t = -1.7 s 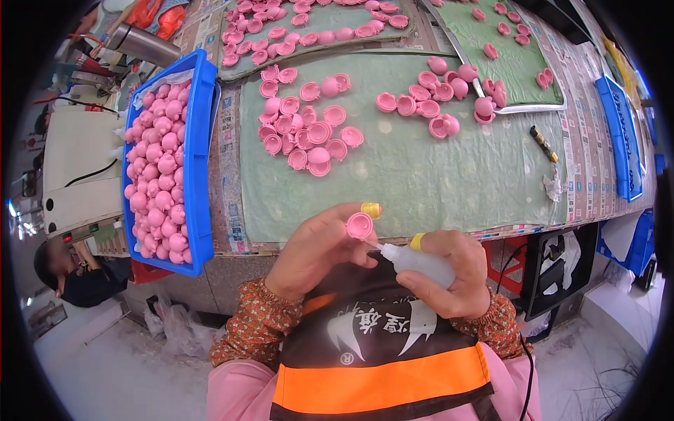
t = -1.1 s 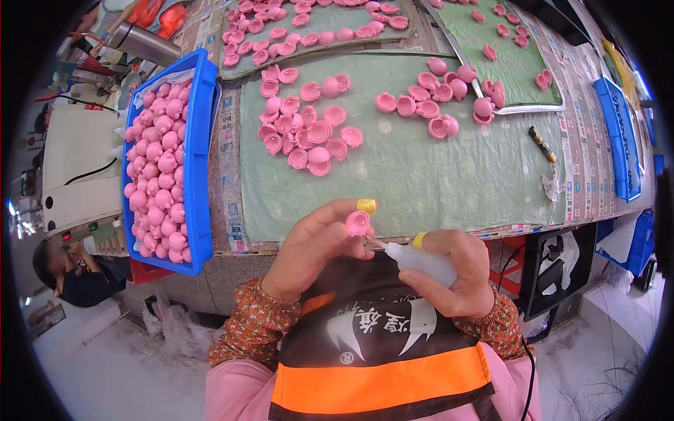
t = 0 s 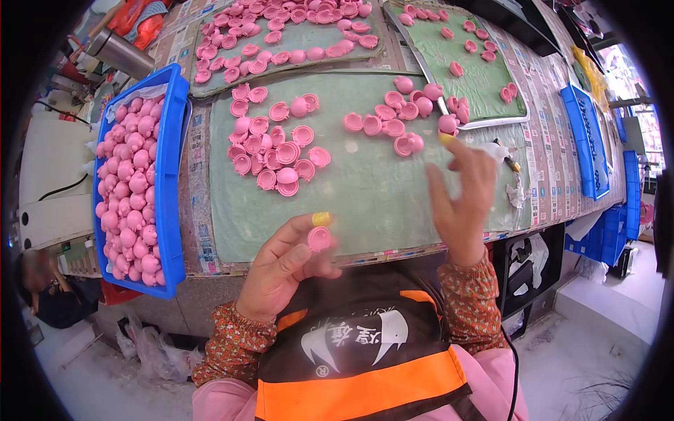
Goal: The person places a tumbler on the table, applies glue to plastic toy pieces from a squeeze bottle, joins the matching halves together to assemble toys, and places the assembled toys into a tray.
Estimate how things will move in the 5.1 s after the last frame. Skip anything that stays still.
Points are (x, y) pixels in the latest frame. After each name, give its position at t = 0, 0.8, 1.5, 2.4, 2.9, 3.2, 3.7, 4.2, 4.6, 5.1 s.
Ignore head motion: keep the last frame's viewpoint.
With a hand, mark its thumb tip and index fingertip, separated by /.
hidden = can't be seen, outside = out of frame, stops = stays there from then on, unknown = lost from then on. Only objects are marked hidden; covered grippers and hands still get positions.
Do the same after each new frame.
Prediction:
pink plastic toy half: (320, 239) (334, 246) (331, 245) (332, 246) (342, 243) (350, 250) (355, 252) (357, 252) (360, 254) (349, 251)
pink plastic toy half: (403, 146) (412, 176) (429, 177) (431, 198) (396, 232) (358, 254) (361, 254) (364, 251) (364, 253) (353, 252)
left hand: (303, 243)/(320, 217) (319, 250)/(338, 226) (316, 253)/(336, 224) (323, 258)/(333, 223) (334, 256)/(339, 224) (346, 264)/(344, 229) (349, 265)/(345, 235) (352, 264)/(347, 237) (354, 269)/(345, 250) (340, 259)/(339, 233)
right hand: (438, 167)/(447, 142) (422, 190)/(426, 168) (433, 178)/(444, 171) (440, 210)/(443, 186) (397, 246)/(403, 215) (362, 270)/(369, 236) (366, 271)/(372, 241) (368, 269)/(377, 239) (369, 271)/(375, 246) (359, 262)/(372, 231)

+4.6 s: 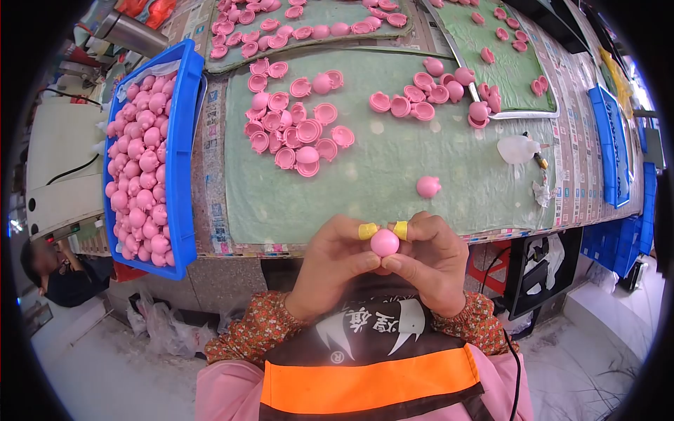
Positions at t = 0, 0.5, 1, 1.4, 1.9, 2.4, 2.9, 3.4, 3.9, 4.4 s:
pink plastic toy half: (382, 243) (371, 240) (363, 251) (362, 248) (357, 253) (359, 254) (360, 244) (100, 128) hidden hidden
pink plastic toy half: (386, 243) (375, 241) (367, 252) (366, 249) (361, 253) (363, 255) (364, 244) (103, 126) hidden hidden
left hand: (374, 259)/(366, 238) (361, 249)/(361, 219) (362, 262)/(349, 237) (361, 259)/(352, 233) (360, 264)/(348, 234) (361, 263)/(351, 242) (355, 253)/(349, 232) (103, 132)/(102, 125) (126, 134)/(121, 112) (309, 166)/(307, 150)
right hand: (390, 262)/(398, 236) (380, 252)/(397, 220) (373, 262)/(376, 239) (370, 262)/(375, 241) (370, 264)/(373, 245) (369, 268)/(373, 251) (368, 259)/(371, 238) (419, 234)/(419, 221) (503, 206)/(517, 192) (511, 157)/(526, 140)

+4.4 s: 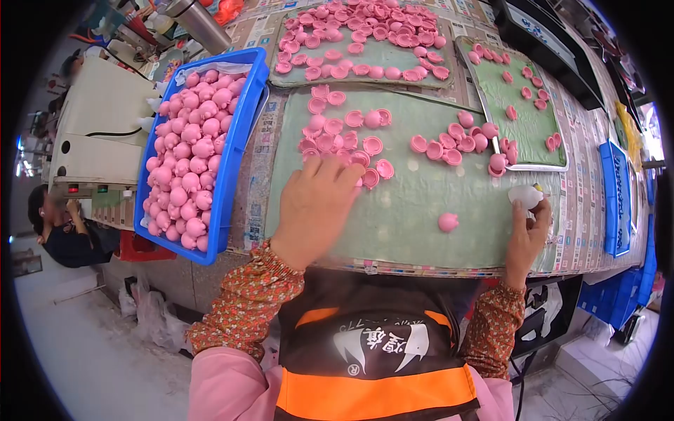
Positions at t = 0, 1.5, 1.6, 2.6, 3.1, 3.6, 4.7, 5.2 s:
translucent glue squeeze bottle: (526, 197) (454, 246) (453, 247) (437, 253) (436, 254) (437, 284) (424, 292) (438, 280)
pink plastic toy half: (352, 178) (352, 178) (360, 232) (400, 260) (390, 258) (371, 245) (376, 251) (369, 252)
left hand: (356, 186)/(356, 173) (352, 195)/(361, 181) (352, 200)/(362, 186) (395, 268)/(396, 250) (385, 267)/(398, 241) (364, 249)/(383, 226) (370, 260)/(384, 234) (364, 257)/(377, 235)
right hand: (520, 204)/(535, 190) (442, 256)/(454, 231) (441, 257)/(453, 233) (410, 265)/(431, 236) (417, 265)/(430, 236) (421, 300)/(442, 268) (406, 301)/(426, 289) (420, 299)/(441, 260)

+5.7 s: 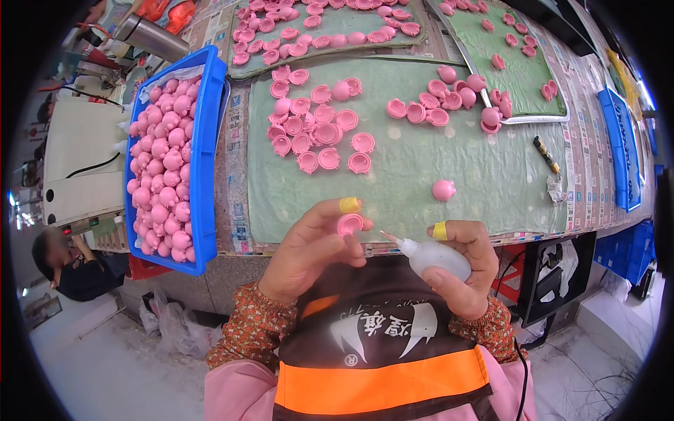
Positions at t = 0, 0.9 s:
translucent glue squeeze bottle: (437, 261) (421, 269)
pink plastic toy half: (351, 224) (363, 234)
left hand: (340, 237)/(354, 201) (349, 231)/(371, 218)
right hand: (425, 275)/(442, 229) (402, 282)/(419, 253)

